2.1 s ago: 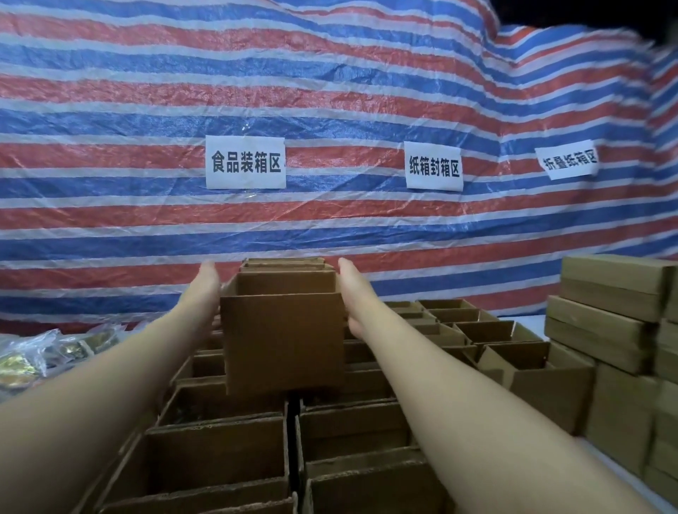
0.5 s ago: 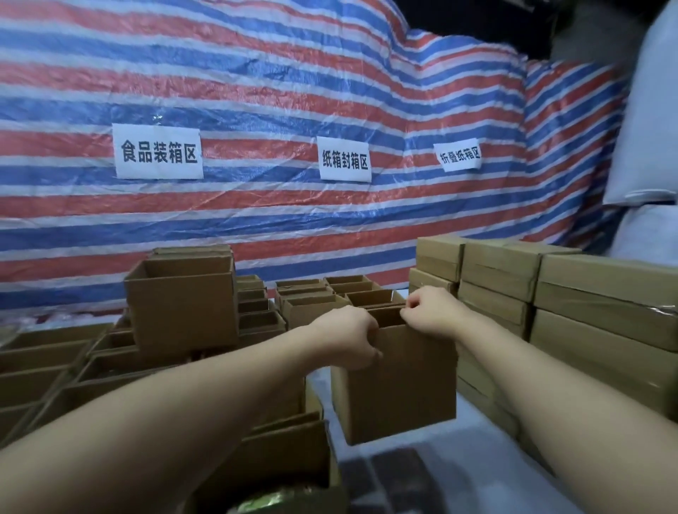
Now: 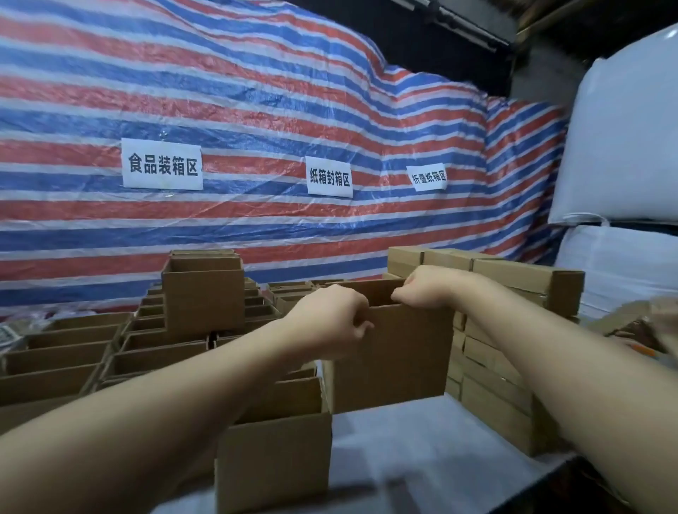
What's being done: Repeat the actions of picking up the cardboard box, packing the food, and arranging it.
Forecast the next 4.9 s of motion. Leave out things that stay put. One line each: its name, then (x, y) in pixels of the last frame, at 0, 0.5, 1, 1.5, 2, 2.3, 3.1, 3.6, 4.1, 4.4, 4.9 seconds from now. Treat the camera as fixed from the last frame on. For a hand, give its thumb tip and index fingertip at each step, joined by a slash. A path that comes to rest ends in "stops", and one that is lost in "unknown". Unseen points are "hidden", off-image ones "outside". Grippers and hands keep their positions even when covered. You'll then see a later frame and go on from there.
open cardboard box: (388, 348) (245, 385) outside outside outside outside (141, 506) (141, 506) (141, 506) (141, 506) outside
clear bag of gold food packets: hidden hidden outside outside outside outside outside outside outside (7, 366) (22, 478)
left hand: (374, 318)/(372, 320) (206, 367)/(201, 375) outside outside outside outside outside outside (70, 275)/(97, 292) (113, 306)/(135, 321) (44, 488)/(65, 483)
right hand: (389, 291)/(398, 300) (265, 314)/(274, 315) (175, 448)/(158, 449) (135, 446)/(155, 418) (88, 478)/(108, 464) (90, 481)/(114, 456) (15, 441)/(39, 425) outside/(5, 412) (6, 321)/(42, 305) (45, 371)/(109, 328) (84, 488)/(66, 464)

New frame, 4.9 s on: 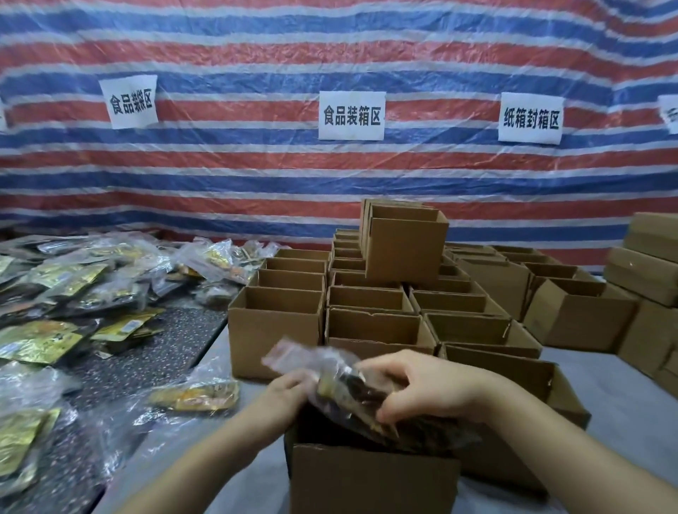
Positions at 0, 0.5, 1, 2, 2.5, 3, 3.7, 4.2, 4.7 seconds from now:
open cardboard box: (373, 472) (374, 473) (384, 466) (395, 457) (395, 457) (395, 457) (395, 457) (400, 477) (407, 486)
clear bag of gold food packets: (366, 401) (323, 420) hidden hidden hidden hidden hidden hidden hidden
clear bag of orange-gold food packets: (185, 401) (185, 401) (185, 401) (185, 401) (203, 396) (203, 349) (455, 261) (420, 381) (372, 447)
left hand: (316, 392)/(327, 393) (333, 392)/(330, 396) (324, 377)/(336, 395) (276, 355)/(282, 376) (230, 415)/(192, 377) (214, 366)/(197, 361) (425, 218)/(443, 257) (336, 386)/(345, 395) (342, 398)/(342, 416)
right hand: (368, 413)/(339, 381) (338, 459)/(329, 425) (371, 463)/(362, 455) (354, 453)/(370, 469) (334, 370)/(345, 394) (351, 345)/(352, 380) (440, 233)/(410, 232) (380, 372)/(371, 335) (391, 463)/(389, 465)

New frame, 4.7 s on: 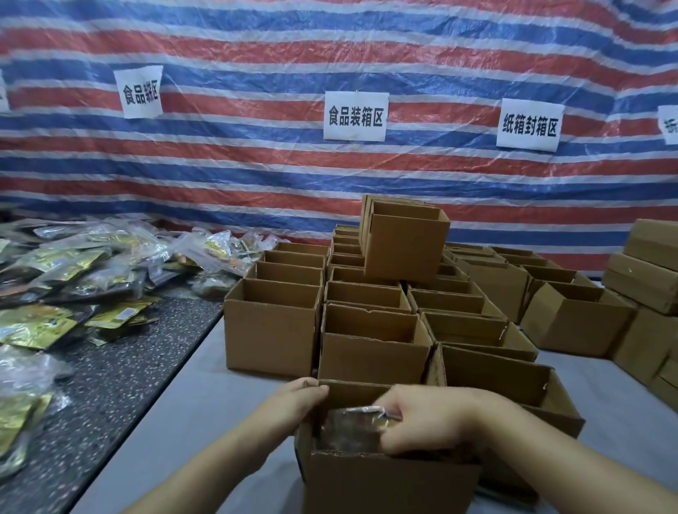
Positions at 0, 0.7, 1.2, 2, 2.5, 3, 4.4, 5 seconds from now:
open cardboard box: (387, 466) (393, 470) (392, 461) (376, 454) (380, 483) (417, 246) (425, 253) (416, 262)
open cardboard box: (575, 319) (575, 319) (575, 319) (575, 319) (575, 319) (575, 319) (575, 319) (578, 332)
clear bag of orange-gold food packets: (356, 429) (357, 459) (367, 460) (386, 462) hidden hidden hidden hidden
left hand: (334, 388)/(333, 403) (333, 386)/(341, 404) (336, 379)/(345, 393) (311, 376)/(310, 381) (290, 412)/(301, 395) (337, 155)/(354, 180) (391, 194)/(373, 208) (560, 258)/(555, 260)
right hand: (372, 443)/(370, 445) (374, 457)/(378, 464) unknown

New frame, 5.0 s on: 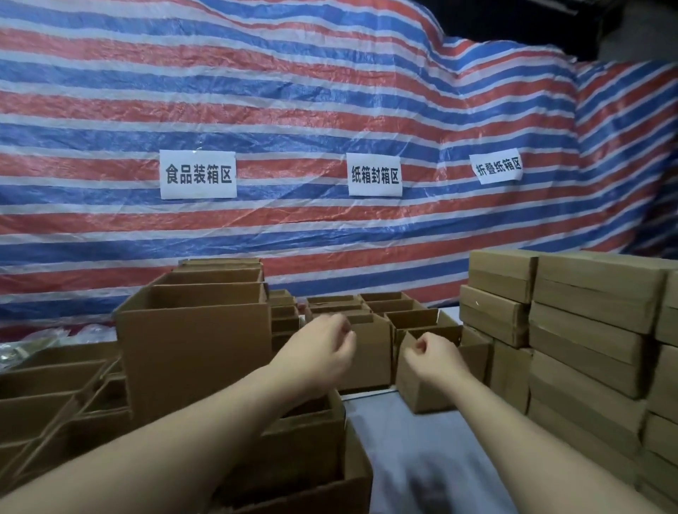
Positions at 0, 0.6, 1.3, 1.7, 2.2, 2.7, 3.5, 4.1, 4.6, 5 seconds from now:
open cardboard box: (443, 371) (444, 373) (224, 388) outside outside outside hidden hidden outside outside
left hand: (358, 327)/(358, 328) (385, 368)/(378, 334) unknown
right hand: (404, 349)/(410, 353) (408, 353)/(413, 351) outside/(156, 76) outside outside outside outside outside outside outside

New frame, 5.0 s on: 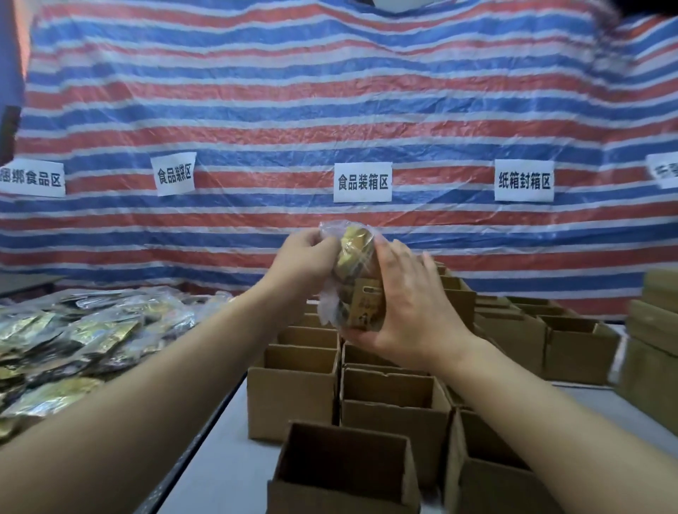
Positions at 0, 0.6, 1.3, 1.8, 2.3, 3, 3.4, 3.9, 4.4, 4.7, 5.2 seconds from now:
open cardboard box: (344, 474) (344, 474) outside (359, 507) (367, 510) (369, 507) (369, 508) (370, 452) stops
clear bag of brown-gold food packets: (354, 278) (383, 340) (338, 458) hidden hidden hidden hidden hidden hidden hidden hidden
clear bag of dark and gold food packets: (224, 353) (224, 353) (224, 353) (224, 353) (224, 353) (224, 353) (224, 353) (236, 354) (244, 354) (233, 350) (254, 280)
left hand: (336, 239)/(343, 255) (311, 368)/(319, 378) (304, 434)/(314, 435) (306, 427)/(320, 434) (312, 424)/(327, 429) (311, 423)/(326, 428) (311, 424)/(327, 428) (233, 342)/(235, 342) (253, 350)/(230, 344) (223, 352)/(211, 341) (246, 282)/(249, 289)
right hand: (334, 330)/(371, 232) (361, 340)/(377, 309) (337, 474)/(340, 450) outside outside (342, 500)/outside (334, 460)/(341, 490) (324, 323)/(319, 324) (294, 294)/(293, 300) (287, 298)/(284, 301) (292, 264)/(298, 292)

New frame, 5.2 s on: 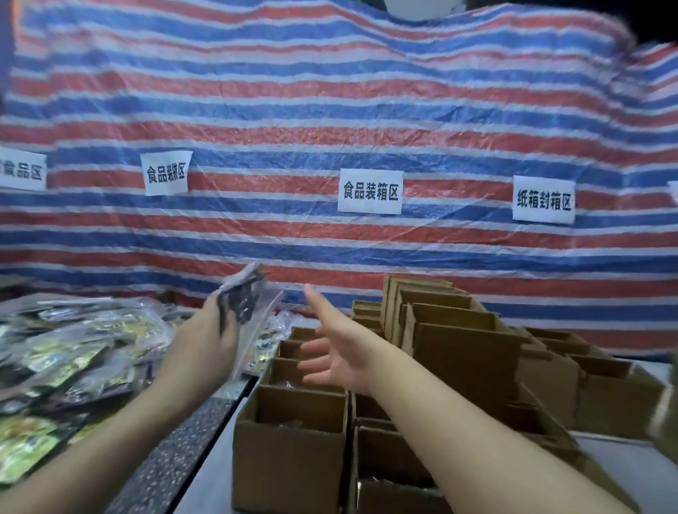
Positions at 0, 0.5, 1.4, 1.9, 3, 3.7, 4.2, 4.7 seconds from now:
open cardboard box: outside outside outside outside outside outside outside (485, 379)
clear bag of dark and gold food packets: (246, 307) (488, 346) (490, 450) outside outside outside outside hidden
left hand: (235, 309)/(239, 320) (529, 385)/(482, 323) outside outside outside outside (412, 392)/(428, 405) (441, 315)/(417, 310)
right hand: (300, 289)/(303, 324) (462, 294)/(417, 316) (479, 426)/(446, 394) outside outside outside (607, 439)/(589, 422) (522, 322)/(522, 318)

